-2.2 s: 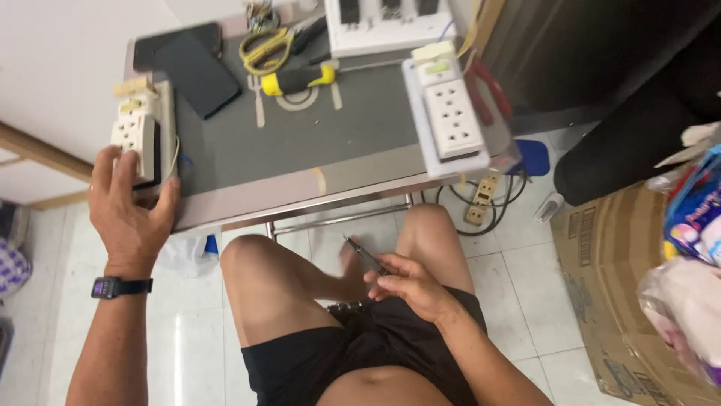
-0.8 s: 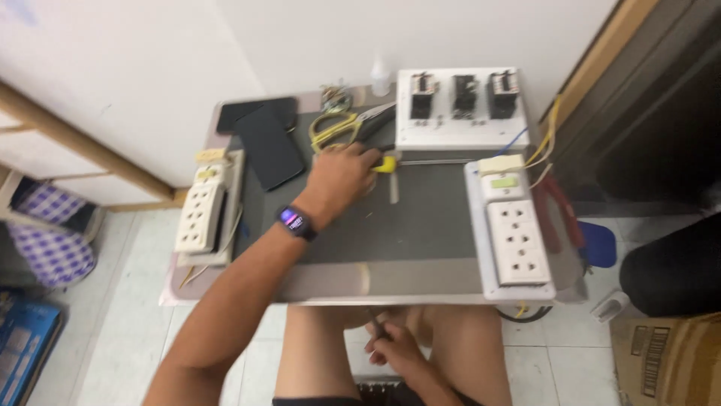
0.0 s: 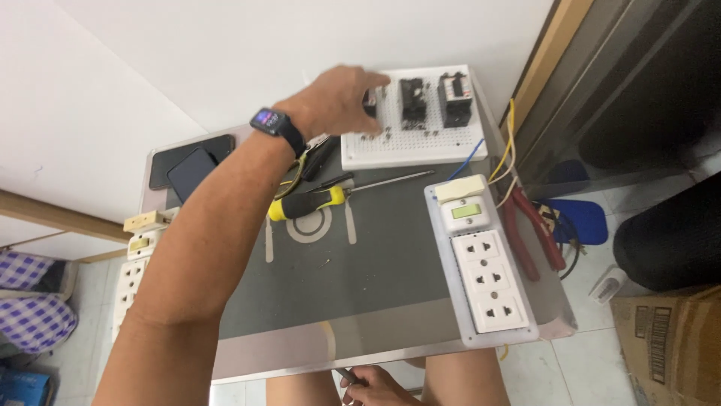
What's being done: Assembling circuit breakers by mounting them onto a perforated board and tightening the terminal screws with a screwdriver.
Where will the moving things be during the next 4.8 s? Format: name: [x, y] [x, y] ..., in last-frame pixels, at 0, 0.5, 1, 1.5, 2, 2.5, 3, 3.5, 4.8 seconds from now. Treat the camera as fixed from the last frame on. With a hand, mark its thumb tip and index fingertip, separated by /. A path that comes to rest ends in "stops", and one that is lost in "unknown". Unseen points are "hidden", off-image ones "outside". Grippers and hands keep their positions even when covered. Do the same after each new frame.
white perforated board with circuit breakers: [412, 116] [407, 83] [353, 195] [301, 305] [305, 297] [302, 299] stops
slim dark screwdriver with blue cap: [353, 378] [353, 374] [339, 371] [353, 401] outside outside outside [277, 344] [226, 345]
left hand: [380, 130]/[387, 76] [382, 71]/[407, 20] unknown
right hand: [352, 389]/[345, 389] [355, 388]/[347, 387] [346, 388]/[341, 388] outside outside outside outside [274, 341]/[288, 335] [224, 340]/[221, 339]

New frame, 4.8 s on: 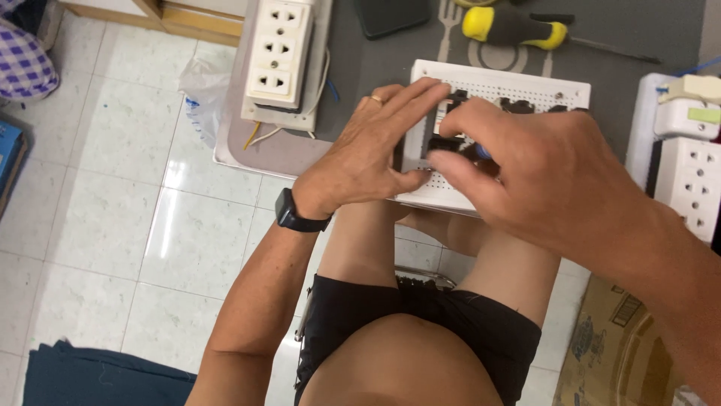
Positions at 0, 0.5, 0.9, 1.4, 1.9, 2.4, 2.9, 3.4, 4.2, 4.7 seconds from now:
slim dark screwdriver with blue cap: [462, 152] [469, 156] [468, 156] [464, 157] [474, 161] [476, 151] [476, 155] [473, 157] [467, 170] [486, 175]
left hand: [422, 174]/[447, 87] [430, 183]/[445, 94] [430, 187]/[439, 89] [426, 183]/[445, 97] [428, 183]/[445, 98] [429, 184]/[445, 98] stops
right hand: [456, 146]/[461, 142] [481, 144]/[454, 130] [480, 151]/[446, 111] [479, 148]/[435, 116] [492, 143]/[445, 124] [477, 143]/[444, 109] [489, 158]/[430, 112] [489, 158]/[431, 116] [476, 163]/[453, 138] [500, 156]/[473, 141]

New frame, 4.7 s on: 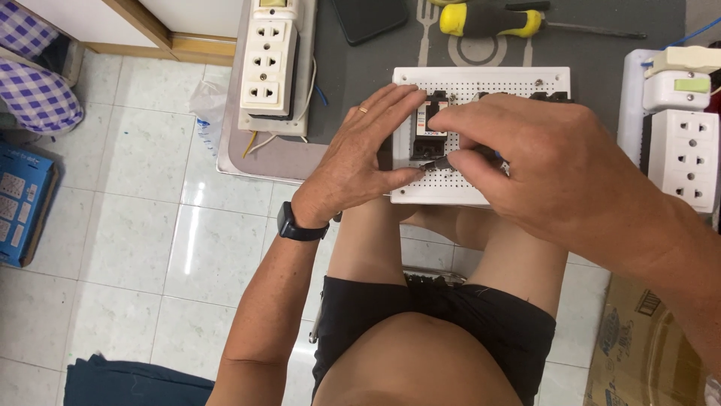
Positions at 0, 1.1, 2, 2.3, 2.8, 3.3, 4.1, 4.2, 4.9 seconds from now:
slim dark screwdriver with blue cap: [456, 159] [447, 147] [468, 143] [489, 121] [468, 126] [463, 134] [460, 161] [465, 166] [456, 147]
left hand: [421, 175]/[422, 93] [420, 175]/[422, 93] [420, 178]/[427, 148] [421, 176]/[418, 96] [417, 172]/[417, 92] [418, 169]/[417, 94] [416, 154]/[422, 109] [411, 151]/[423, 110] [405, 148]/[421, 113]
right hand: [468, 140]/[440, 128] [446, 140]/[427, 124] [477, 119]/[463, 102] [493, 102]/[488, 71] [474, 104]/[471, 79] [478, 116]/[456, 100] [486, 153]/[444, 151] [487, 159]/[448, 158] [483, 144]/[452, 129]

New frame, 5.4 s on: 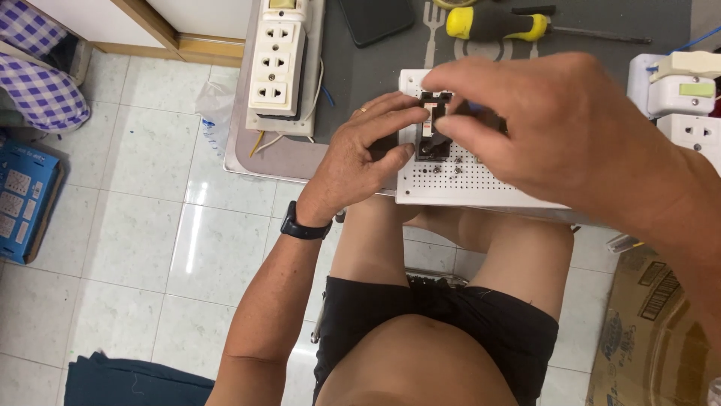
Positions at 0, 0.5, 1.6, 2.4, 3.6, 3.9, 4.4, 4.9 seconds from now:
slim dark screwdriver with blue cap: [448, 124] [443, 122] [442, 123] [446, 121] [456, 117] [461, 127] [437, 134] [450, 126]
left hand: [408, 149]/[425, 115] [404, 147]/[423, 114] [398, 149]/[422, 104] [412, 164]/[426, 92] [413, 166]/[424, 93] [418, 169]/[424, 96] [414, 167]/[423, 99] [411, 167]/[424, 95]
right hand: [447, 119]/[436, 98] [432, 113]/[442, 105] [437, 108]/[427, 98] [436, 113]/[425, 92] [442, 107]/[473, 110] [435, 130]/[480, 120] [451, 128]/[404, 95] [435, 125]/[477, 120]

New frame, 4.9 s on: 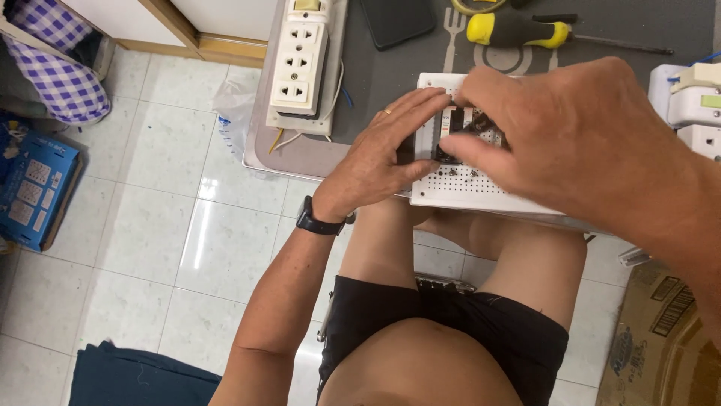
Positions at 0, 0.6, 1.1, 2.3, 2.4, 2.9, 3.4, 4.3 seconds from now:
slim dark screwdriver with blue cap: [475, 126] [448, 147] [468, 126] [459, 135] [473, 128] [486, 125] [455, 142] [478, 127]
right hand: [459, 125]/[503, 122] [471, 122]/[457, 126] [456, 119]/[467, 121] [468, 115]/[436, 121] [456, 116]/[448, 102] [470, 116]/[488, 117] [469, 123]/[444, 104] [474, 113]/[473, 115]

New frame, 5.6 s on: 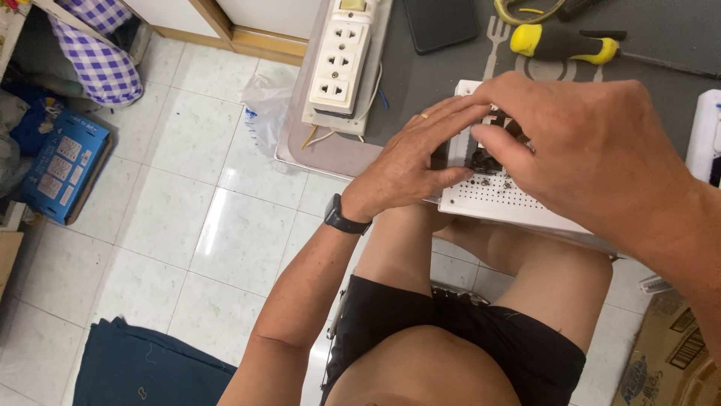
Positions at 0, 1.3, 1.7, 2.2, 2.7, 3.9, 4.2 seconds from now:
white perforated board with circuit breakers: [536, 159] [552, 156] stops
slim dark screwdriver with blue cap: [510, 132] hidden [493, 153] [509, 136] [515, 133] stops
right hand: [504, 117]/[497, 108] [519, 124]/[488, 118] [522, 128]/[512, 129] [510, 119]/[506, 121] [508, 111]/[528, 128] [507, 114]/[513, 120] [510, 121]/[514, 112]

